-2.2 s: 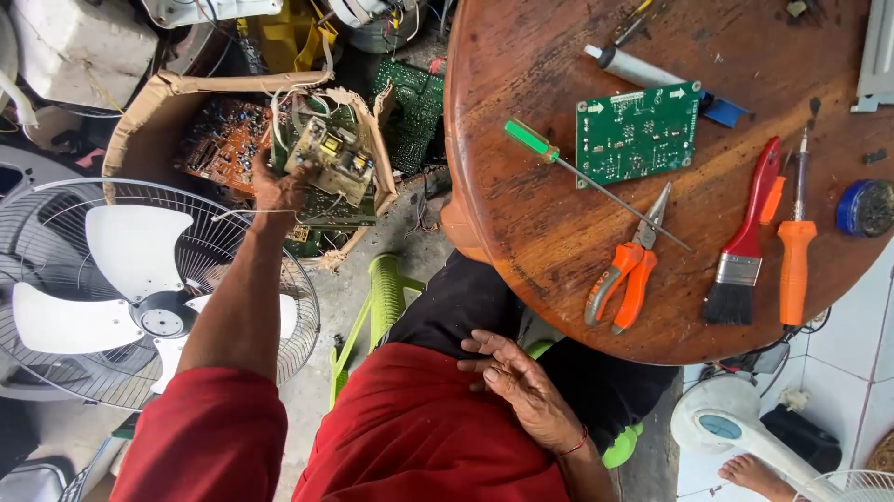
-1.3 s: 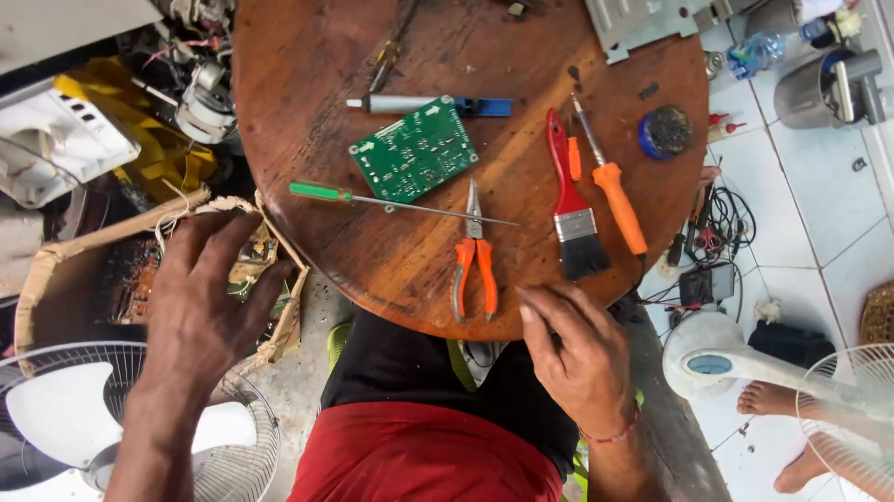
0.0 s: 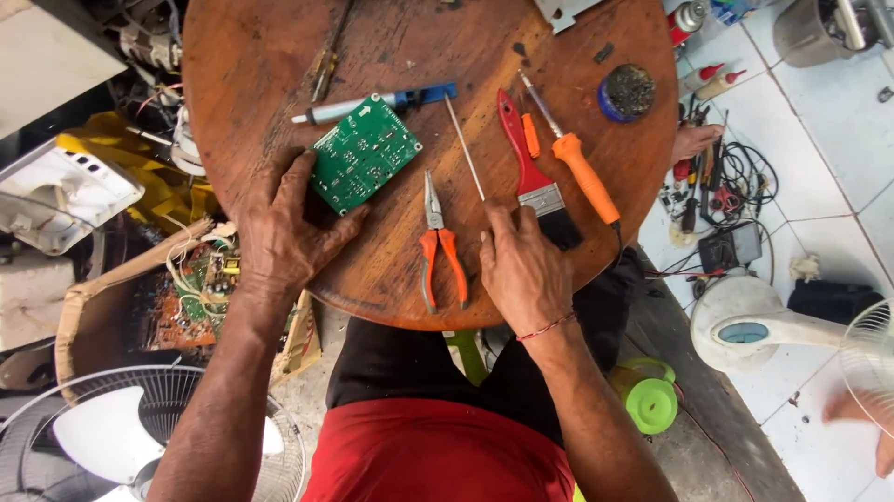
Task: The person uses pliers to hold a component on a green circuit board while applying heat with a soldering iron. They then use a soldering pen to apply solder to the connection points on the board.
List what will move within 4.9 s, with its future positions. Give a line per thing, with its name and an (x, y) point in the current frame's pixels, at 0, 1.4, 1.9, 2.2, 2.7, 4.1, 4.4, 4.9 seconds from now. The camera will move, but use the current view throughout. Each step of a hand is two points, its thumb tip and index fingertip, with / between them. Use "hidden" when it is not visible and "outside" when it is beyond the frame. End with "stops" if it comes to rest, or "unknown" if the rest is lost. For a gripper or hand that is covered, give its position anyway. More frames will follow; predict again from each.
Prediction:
green rectangular circuit board: (360, 153) (295, 191) (374, 247) (382, 251) (381, 263) (405, 241) (388, 237) (379, 246)
orange-handled needle-nose pliers: (439, 241) (418, 382) (434, 395) (429, 409) (429, 396) (393, 326) (382, 322) (362, 319)
long green-handled screwdriver: (472, 170) (481, 193) stops
left hand: (364, 212)/(315, 152) (223, 262)/(327, 230) (324, 319)/(324, 250) (338, 331)/(319, 254) (361, 346)/(313, 259) (410, 457)/(367, 370) (391, 434)/(368, 356) (378, 394)/(300, 335)
right hand: (483, 237)/(486, 210) (422, 444)/(395, 394) (442, 453)/(414, 384) (457, 469)/(410, 418) (455, 440)/(414, 414) (410, 329)/(374, 318) (401, 327)/(371, 325) (396, 324)/(363, 320)

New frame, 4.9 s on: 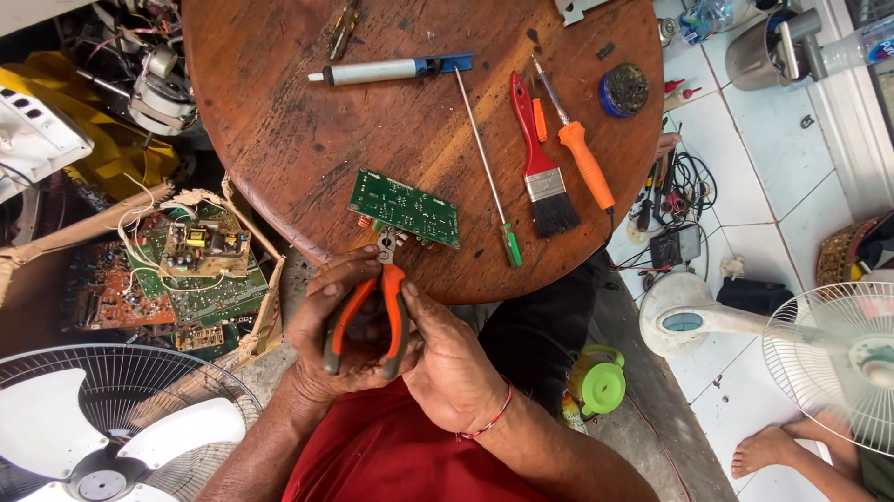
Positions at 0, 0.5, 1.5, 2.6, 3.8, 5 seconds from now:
green rectangular circuit board: (405, 209) (403, 203) (399, 193) (394, 189) (384, 186) (386, 181)
orange-handled needle-nose pliers: (381, 283) (329, 251) (291, 219) stops
orange-handled soldering iron: (573, 135) (573, 135) (702, 144) (581, 231) (448, 276) (446, 271)
left hand: (406, 354)/(337, 290) (326, 278)/(270, 250) (252, 213)/(220, 211) (244, 211)/(197, 203) (238, 219)/(184, 212) (247, 219)/(192, 209)
right hand: (413, 291)/(376, 287) (489, 311)/(476, 284) (669, 193)/(688, 176) (611, 278)/(602, 255) (468, 323)/(477, 294) (463, 321)/(469, 290)

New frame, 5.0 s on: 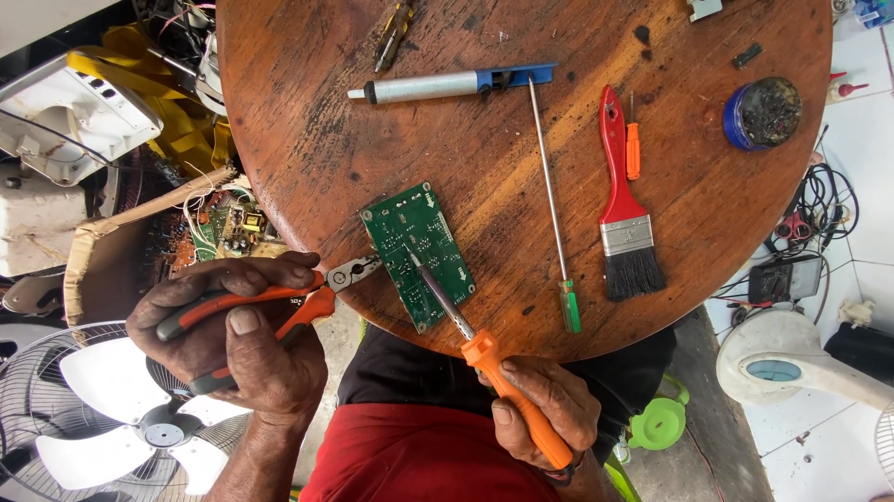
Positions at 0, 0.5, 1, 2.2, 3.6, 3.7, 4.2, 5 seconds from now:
orange-handled needle-nose pliers: (295, 301) (296, 303) (298, 305) (301, 308) (308, 306) stops
orange-handled soldering iron: (483, 353) (480, 362) (476, 363) (472, 371) (476, 375) (477, 375) (478, 370) (482, 365)
left hand: (243, 312)/(184, 297) (245, 313)/(188, 301) (247, 314)/(192, 299) (254, 315)/(267, 294) (261, 321)/(200, 310) stops
right hand: (496, 405)/(509, 368) (493, 413)/(511, 378) (488, 414)/(504, 383) (477, 426)/(492, 389) (473, 427)/(479, 405) (473, 429)/(487, 400) (479, 427)/(496, 392) (492, 418)/(505, 381)

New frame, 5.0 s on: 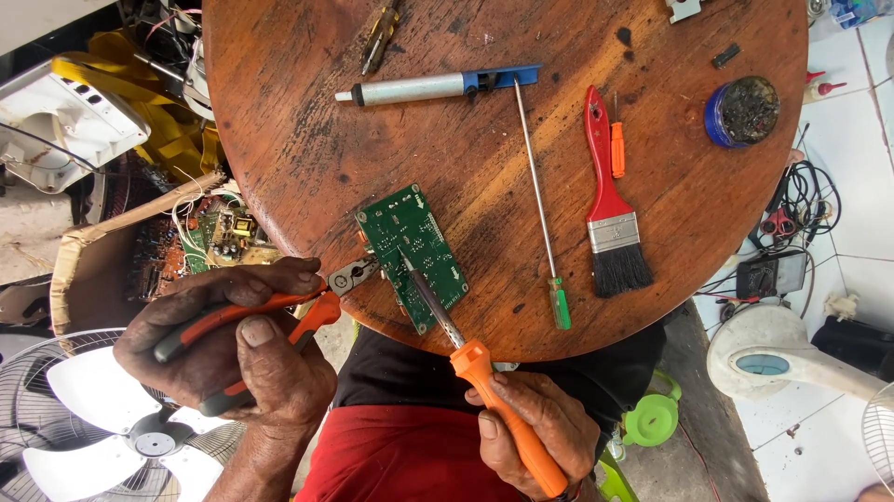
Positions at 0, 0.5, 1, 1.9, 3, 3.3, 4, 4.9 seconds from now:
green rectangular circuit board: (412, 258) (411, 258) (412, 259) (412, 258) (402, 257) (395, 249) (396, 267) (363, 264)
orange-handled needle-nose pliers: (298, 307) (295, 306) (298, 307) (297, 305) (297, 316) (285, 312) (266, 339) (249, 323)
orange-handled soldering iron: (474, 363) (471, 362) (469, 362) (468, 361) (442, 282) (450, 276) (494, 266) (465, 355)
left hand: (250, 321)/(188, 311) (246, 321)/(187, 310) (248, 321)/(186, 312) (249, 321)/(189, 311) (284, 323)/(215, 327) (268, 317)/(205, 321) (258, 320)/(181, 318) (239, 317)/(170, 323)
right hand: (483, 415)/(496, 378) (482, 414)/(498, 377) (480, 413)/(495, 377) (478, 414)/(492, 376) (411, 331)/(435, 316) (420, 323)/(439, 311) (464, 304)/(486, 300) (454, 410)/(470, 385)

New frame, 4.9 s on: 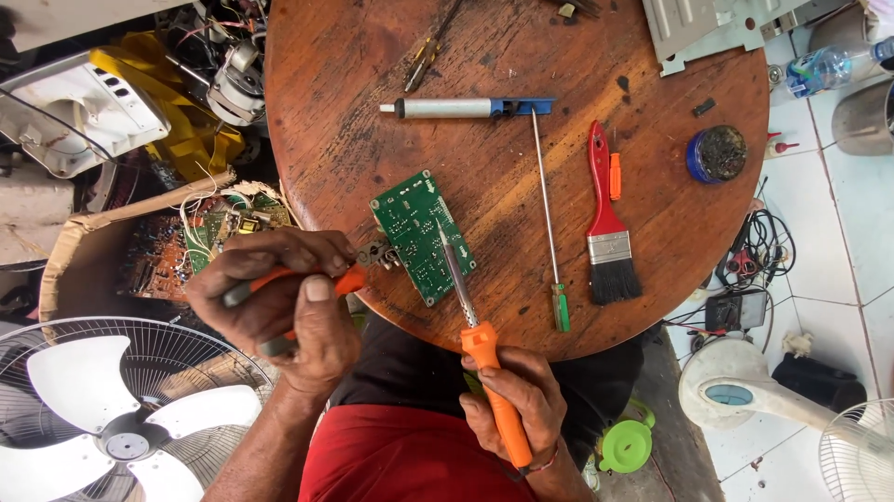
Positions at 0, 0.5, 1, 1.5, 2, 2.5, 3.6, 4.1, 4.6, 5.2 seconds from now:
green rectangular circuit board: (423, 237) (419, 248) stops
orange-handled needle-nose pliers: (324, 279) (334, 292) (353, 299) (371, 291) (359, 294) (341, 292) stops
orange-handled soldering iron: (481, 343) (471, 274) (468, 280) (457, 283) (479, 329) (471, 356) (469, 357) stops
left hand: (318, 272)/(259, 272) (324, 282)/(254, 286) (364, 316)/(288, 304) (382, 307)/(303, 301) (346, 294)/(293, 302) (321, 294)/(264, 306) stops
right hand: (467, 394)/(486, 369) (448, 309)/(464, 302) (449, 314)/(463, 309) (444, 320)/(453, 315) (465, 387)/(491, 357) (479, 400)/(491, 366) (482, 402)/(493, 369) (473, 406)/(487, 369) stops

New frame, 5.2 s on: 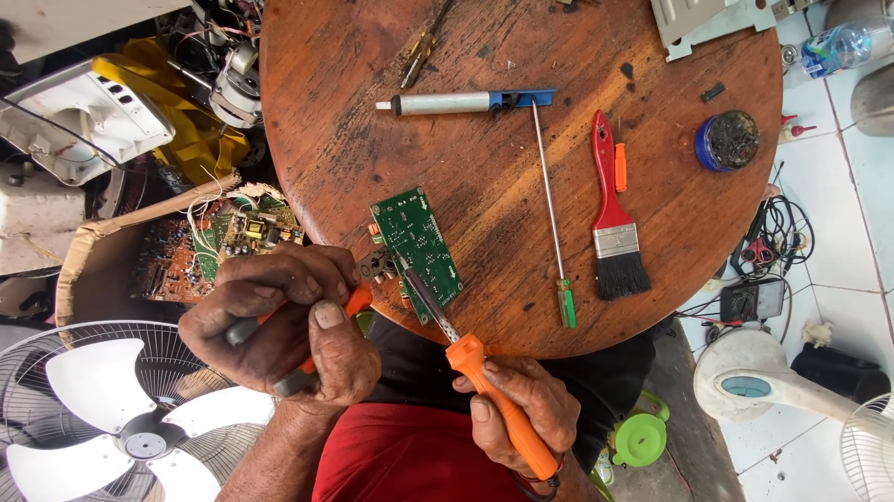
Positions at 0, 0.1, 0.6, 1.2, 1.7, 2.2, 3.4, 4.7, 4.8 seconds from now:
orange-handled needle-nose pliers: (338, 297) (339, 297) (345, 301) (351, 298) (356, 295) (356, 299) (330, 176) (348, 210) (357, 198)
orange-handled soldering iron: (467, 356) (471, 353) (481, 345) (477, 351) (471, 354) (452, 360) (442, 337) (484, 284) (480, 290)
left hand: (317, 298)/(258, 311) (318, 297)/(264, 311) (327, 298)/(270, 316) (335, 287)/(285, 307) (340, 289)/(284, 303) (354, 306)/(311, 297) (356, 187)/(336, 142) (374, 206)/(358, 178) (378, 199)/(365, 166)
right hand: (475, 405)/(488, 369) (484, 399)/(492, 364) (506, 382)/(508, 350) (491, 396)/(499, 362) (477, 401)/(490, 368) (451, 401)/(461, 377) (442, 373)/(453, 350) (502, 319)/(499, 292) (500, 326)/(497, 298)

